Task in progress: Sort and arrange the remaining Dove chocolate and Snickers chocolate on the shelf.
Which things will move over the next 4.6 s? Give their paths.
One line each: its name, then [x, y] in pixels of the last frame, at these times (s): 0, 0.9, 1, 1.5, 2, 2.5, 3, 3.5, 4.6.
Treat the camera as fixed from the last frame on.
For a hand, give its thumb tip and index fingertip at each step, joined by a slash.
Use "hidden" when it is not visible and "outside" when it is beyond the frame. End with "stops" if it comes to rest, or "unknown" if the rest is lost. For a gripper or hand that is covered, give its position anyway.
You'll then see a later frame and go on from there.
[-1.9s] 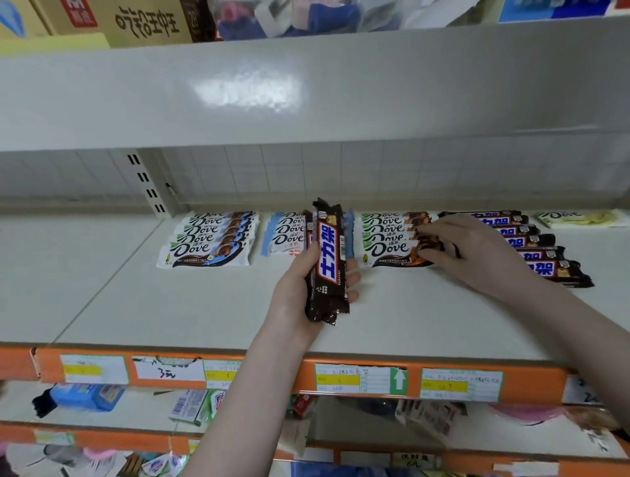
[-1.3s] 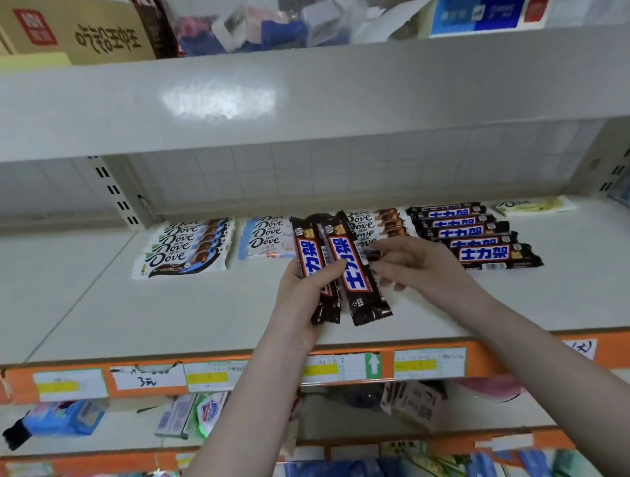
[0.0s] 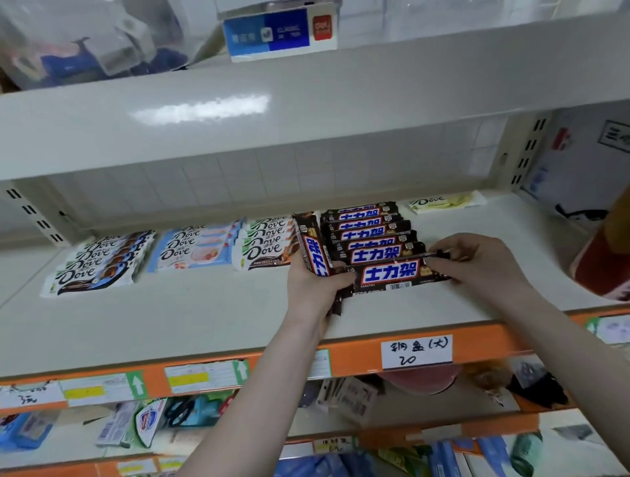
brown Snickers bar: [316, 258] [325, 256] [334, 266] [372, 286] [383, 277] [378, 276] [384, 276] [381, 278] hidden
left hand: [358, 279]/[332, 246] [339, 263]/[337, 248] [346, 282]/[348, 263] [362, 308]/[371, 277] [360, 283]/[354, 263] [358, 280]/[349, 256] [361, 278]/[352, 252] [313, 309]/[288, 295] outside
right hand: [427, 260]/[428, 252] [412, 234]/[413, 221] [401, 229]/[396, 214] [424, 269]/[418, 255] [433, 274]/[433, 267] [429, 271]/[423, 246] [436, 270]/[422, 249] [396, 298]/[398, 281] outside

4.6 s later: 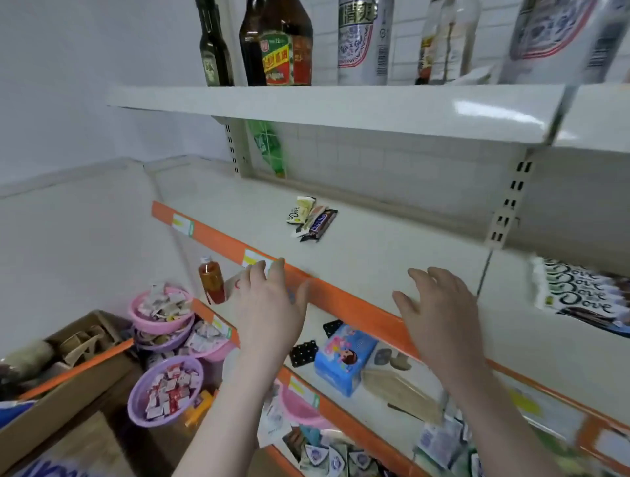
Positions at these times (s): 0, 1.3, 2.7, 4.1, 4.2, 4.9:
brown Snickers bar: [321, 224] [296, 206] [369, 227] hidden hidden hidden
white and orange Dove bar: [308, 222] [280, 198] [347, 218] hidden hidden hidden
white and yellow Dove bar: [300, 209] [299, 210] [365, 253] outside hidden hidden
brown Snickers bar: hidden [294, 218] [357, 219] outside outside outside
left hand: [304, 280]/[277, 261] [313, 210]/[303, 207] [400, 222]/[400, 233] unknown
right hand: [399, 303]/[412, 283] [303, 227]/[309, 224] [369, 254]/[378, 228] unknown

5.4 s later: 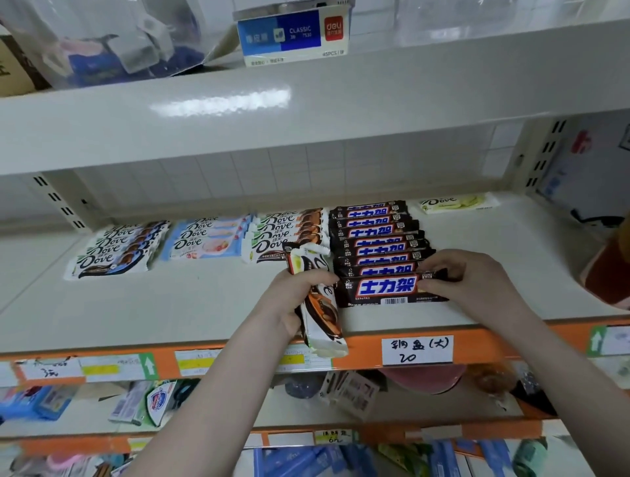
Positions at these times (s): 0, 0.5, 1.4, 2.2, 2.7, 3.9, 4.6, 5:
brown Snickers bar: [391, 288] [392, 283] [410, 283] stops
white and orange Dove bar: [321, 305] [334, 297] [308, 301] [274, 276] [278, 265] [280, 255] stops
white and yellow Dove bar: [299, 263] [311, 258] [249, 280] [153, 331] [155, 305] [132, 287] [332, 258] [504, 261]
brown Snickers bar: hidden hidden [245, 260] [174, 263] [196, 245] [172, 240] [324, 282] [394, 265]
left hand: [340, 282]/[339, 274] [349, 271]/[344, 262] [304, 255]/[303, 241] [234, 269]/[229, 262] [238, 269]/[236, 266] [192, 228]/[214, 234] [353, 261]/[349, 245] [439, 265]/[431, 252]
right hand: [417, 282]/[416, 267] [420, 276]/[420, 253] [336, 318]/[329, 299] [308, 276]/[300, 259] [306, 281]/[304, 249] [268, 278]/[270, 272] [362, 289]/[359, 285] [459, 227]/[447, 223]

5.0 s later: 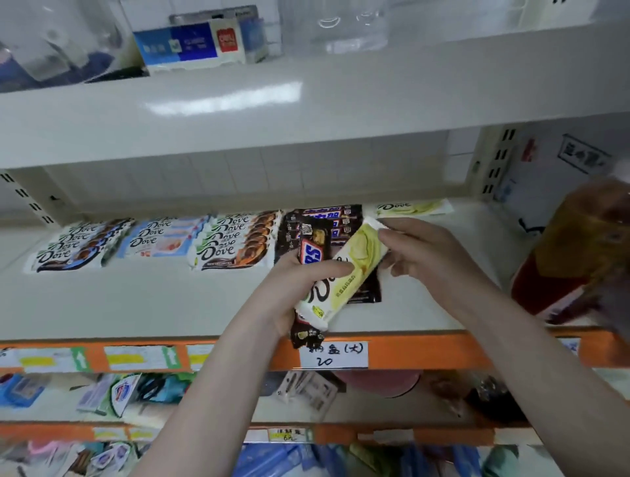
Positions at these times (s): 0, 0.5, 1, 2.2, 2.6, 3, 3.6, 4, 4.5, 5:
white and yellow Dove bar: [343, 273] [351, 258] [380, 235] [404, 215] stops
brown Snickers bar: [312, 270] [291, 271] [303, 266] [276, 259] [267, 261] [280, 273] [281, 294] [311, 302] stops
left hand: [353, 272]/[352, 259] [335, 260]/[326, 245] [336, 238]/[341, 243] [306, 232]/[311, 234] [288, 252]/[304, 234] [308, 284]/[326, 270] [282, 316]/[299, 289] [285, 307]/[285, 293] [293, 305]/[300, 276] [289, 270]/[296, 248]
right hand: [376, 235]/[366, 230] [389, 255]/[387, 226] [400, 252]/[393, 220] [426, 221]/[418, 209] [408, 215]/[401, 198] [331, 227]/[318, 214] [338, 273]/[336, 267] [363, 296]/[350, 283] [360, 303]/[350, 271] [351, 269]/[350, 240]

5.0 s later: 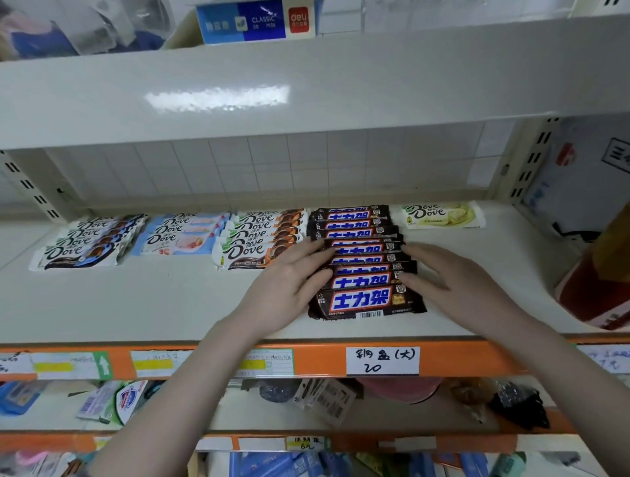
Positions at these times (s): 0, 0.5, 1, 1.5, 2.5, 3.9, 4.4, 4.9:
left hand: [332, 271]/[332, 248] [348, 269]/[337, 245] [343, 260]/[335, 245] [335, 270]/[332, 242] [341, 310]/[339, 250] [351, 258]/[341, 227] [342, 262]/[343, 234] [335, 240]/[336, 234]
right hand: [399, 271]/[393, 240] [381, 248]/[374, 246] [381, 236]/[370, 235] [383, 248]/[374, 234] [381, 300]/[371, 248] [368, 254]/[368, 223] [388, 255]/[374, 238] [405, 231]/[394, 234]

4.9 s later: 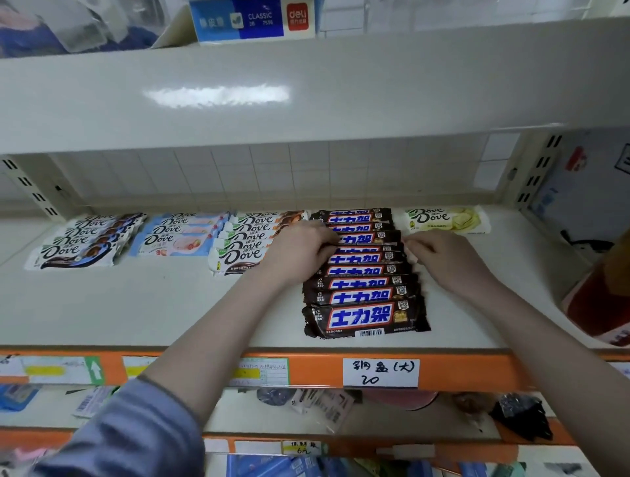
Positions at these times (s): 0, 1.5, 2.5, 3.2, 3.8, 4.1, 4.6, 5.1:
left hand: [335, 245]/[336, 238] [347, 270]/[341, 248] [355, 275]/[342, 242] [379, 253]/[368, 223] [386, 247]/[371, 219] [310, 260]/[293, 237] [224, 264]/[220, 231] [221, 264]/[227, 233]
right hand: [407, 237]/[396, 239] [399, 255]/[386, 256] [387, 263]/[385, 236] [455, 233]/[452, 219] [442, 234]/[439, 221] [387, 242]/[385, 235] [257, 255]/[258, 231] [256, 253]/[261, 234]

